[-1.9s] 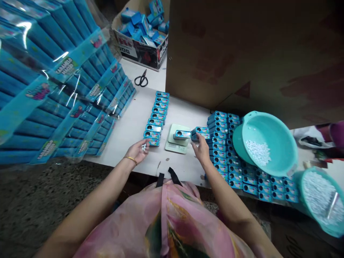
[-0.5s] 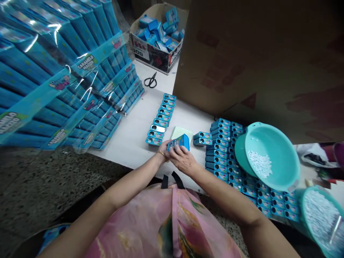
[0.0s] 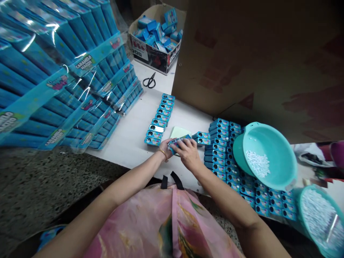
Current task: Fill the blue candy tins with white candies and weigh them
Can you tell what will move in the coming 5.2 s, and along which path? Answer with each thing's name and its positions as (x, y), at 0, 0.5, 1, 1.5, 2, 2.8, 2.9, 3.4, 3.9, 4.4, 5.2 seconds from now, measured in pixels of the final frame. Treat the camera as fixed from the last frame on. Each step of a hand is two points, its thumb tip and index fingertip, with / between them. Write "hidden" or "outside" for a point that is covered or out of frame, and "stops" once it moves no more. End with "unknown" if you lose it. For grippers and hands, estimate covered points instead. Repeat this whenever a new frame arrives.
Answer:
blue candy tin: (180, 143) (185, 139) (185, 139) (185, 139) (185, 139) (181, 141) (182, 141) (186, 143) (185, 136) stops
handful of white candies: hidden (164, 152) (153, 166) (160, 170) (159, 164) (168, 146) (168, 146) (172, 146) (157, 158) (159, 168) (161, 171)
left hand: (174, 139)/(177, 140) (166, 146)/(169, 144) (156, 160)/(159, 157) (164, 163)/(167, 162) (162, 158)/(165, 156) (172, 139)/(178, 139) (173, 139)/(177, 139) (175, 139)/(178, 138) (161, 152)/(163, 151) (163, 161)/(165, 160) (166, 164)/(167, 162)
right hand: (179, 151)/(172, 145) (188, 142)/(190, 136) (199, 156)/(198, 151) (166, 171)/(163, 165) (187, 147)/(194, 139) (178, 154)/(170, 149) (180, 153)/(172, 149) (185, 153)/(178, 147) (188, 139)/(190, 133) (166, 170)/(164, 164) (166, 171)/(164, 169)

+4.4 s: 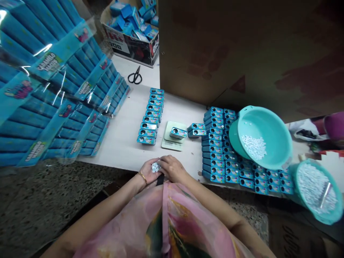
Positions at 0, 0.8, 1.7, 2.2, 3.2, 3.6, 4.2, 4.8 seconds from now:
blue candy tin: (178, 133) (178, 133) (178, 133) (178, 133) (178, 133) (178, 133) (147, 151) (144, 147)
handful of white candies: (155, 167) (158, 169) (156, 164) (156, 168) (151, 163) (143, 167) (136, 172) (141, 167)
left hand: (159, 159)/(161, 158) (162, 162)/(163, 160) (158, 158)/(161, 156) (160, 161)/(162, 161) (153, 157)/(155, 155) (145, 162)/(147, 159) (139, 163)/(140, 162) (143, 160)/(144, 159)
right hand: (163, 168)/(159, 162) (162, 169)/(161, 168) (178, 134)/(174, 132) (162, 170)/(161, 167) (193, 137)/(190, 135) (188, 139)/(190, 130) (153, 155)/(151, 147) (199, 136)/(196, 135)

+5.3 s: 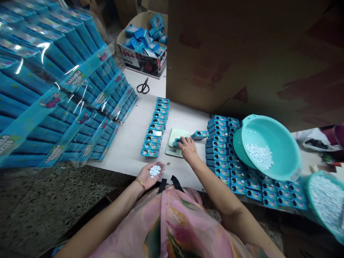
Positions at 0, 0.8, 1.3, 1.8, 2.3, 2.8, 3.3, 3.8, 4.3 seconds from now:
handful of white candies: (155, 171) (157, 177) (162, 168) (163, 169) (211, 140) hidden hidden hidden hidden
left hand: (157, 164)/(159, 163) (162, 169)/(164, 168) (164, 161)/(166, 161) (166, 161)/(168, 162) (214, 132)/(220, 133) (185, 140)/(189, 140) (163, 145)/(168, 143) (169, 143)/(172, 141) unknown
right hand: (182, 146)/(177, 143) (163, 177)/(161, 175) (171, 164)/(167, 163) (173, 167)/(169, 159) (193, 151)/(197, 142) (190, 144)/(192, 134) (183, 150)/(175, 144) (187, 150)/(179, 144) (188, 153)/(180, 147)

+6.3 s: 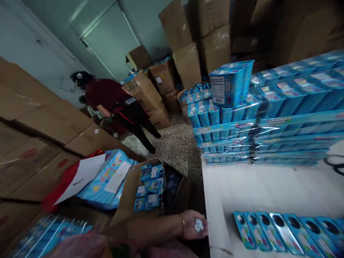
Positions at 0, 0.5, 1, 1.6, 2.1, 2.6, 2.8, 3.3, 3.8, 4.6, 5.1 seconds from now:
handful of white candies: (199, 226) (197, 224) (204, 221) (202, 218) (204, 219) (207, 221) (223, 228) (232, 248) (231, 250) outside outside
left hand: (204, 215)/(207, 221) (201, 216)/(205, 223) (210, 216)/(211, 216) (205, 212)/(207, 210) unknown

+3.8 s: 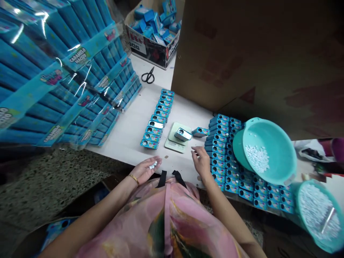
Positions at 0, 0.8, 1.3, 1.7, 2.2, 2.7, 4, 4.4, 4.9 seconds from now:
handful of white candies: (153, 166) (161, 151) (161, 147) (161, 144) (159, 161) (159, 169) (158, 163) (155, 169) (145, 166)
left hand: (155, 162)/(156, 156) (160, 145)/(165, 144) (167, 136)/(174, 137) (161, 137)/(164, 136) (160, 154)/(163, 153) (163, 161)/(167, 160) (162, 157)/(165, 156) (159, 162)/(161, 162) (149, 159)/(151, 158)
right hand: (196, 152)/(193, 148) (185, 140)/(186, 132) (173, 151)/(164, 147) (190, 137)/(190, 131) (178, 155)/(175, 147) (166, 171)/(163, 168) (174, 151)/(169, 150) (178, 158)/(175, 152) (184, 132)/(183, 124)

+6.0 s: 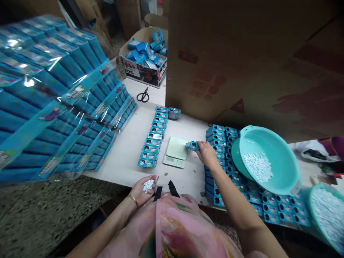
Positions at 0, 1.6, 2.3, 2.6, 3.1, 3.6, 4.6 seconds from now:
blue candy tin: (193, 146) (180, 153) (176, 155) (178, 154) (183, 150) stops
handful of white candies: (148, 186) (155, 182) (163, 167) (166, 161) (163, 163) (145, 182) (134, 189)
right hand: (194, 150)/(195, 142) (182, 162)/(186, 151) (173, 172)/(163, 169) (178, 169)/(168, 165) (186, 153)/(188, 147) (194, 165)/(193, 159) (174, 139)/(173, 137)

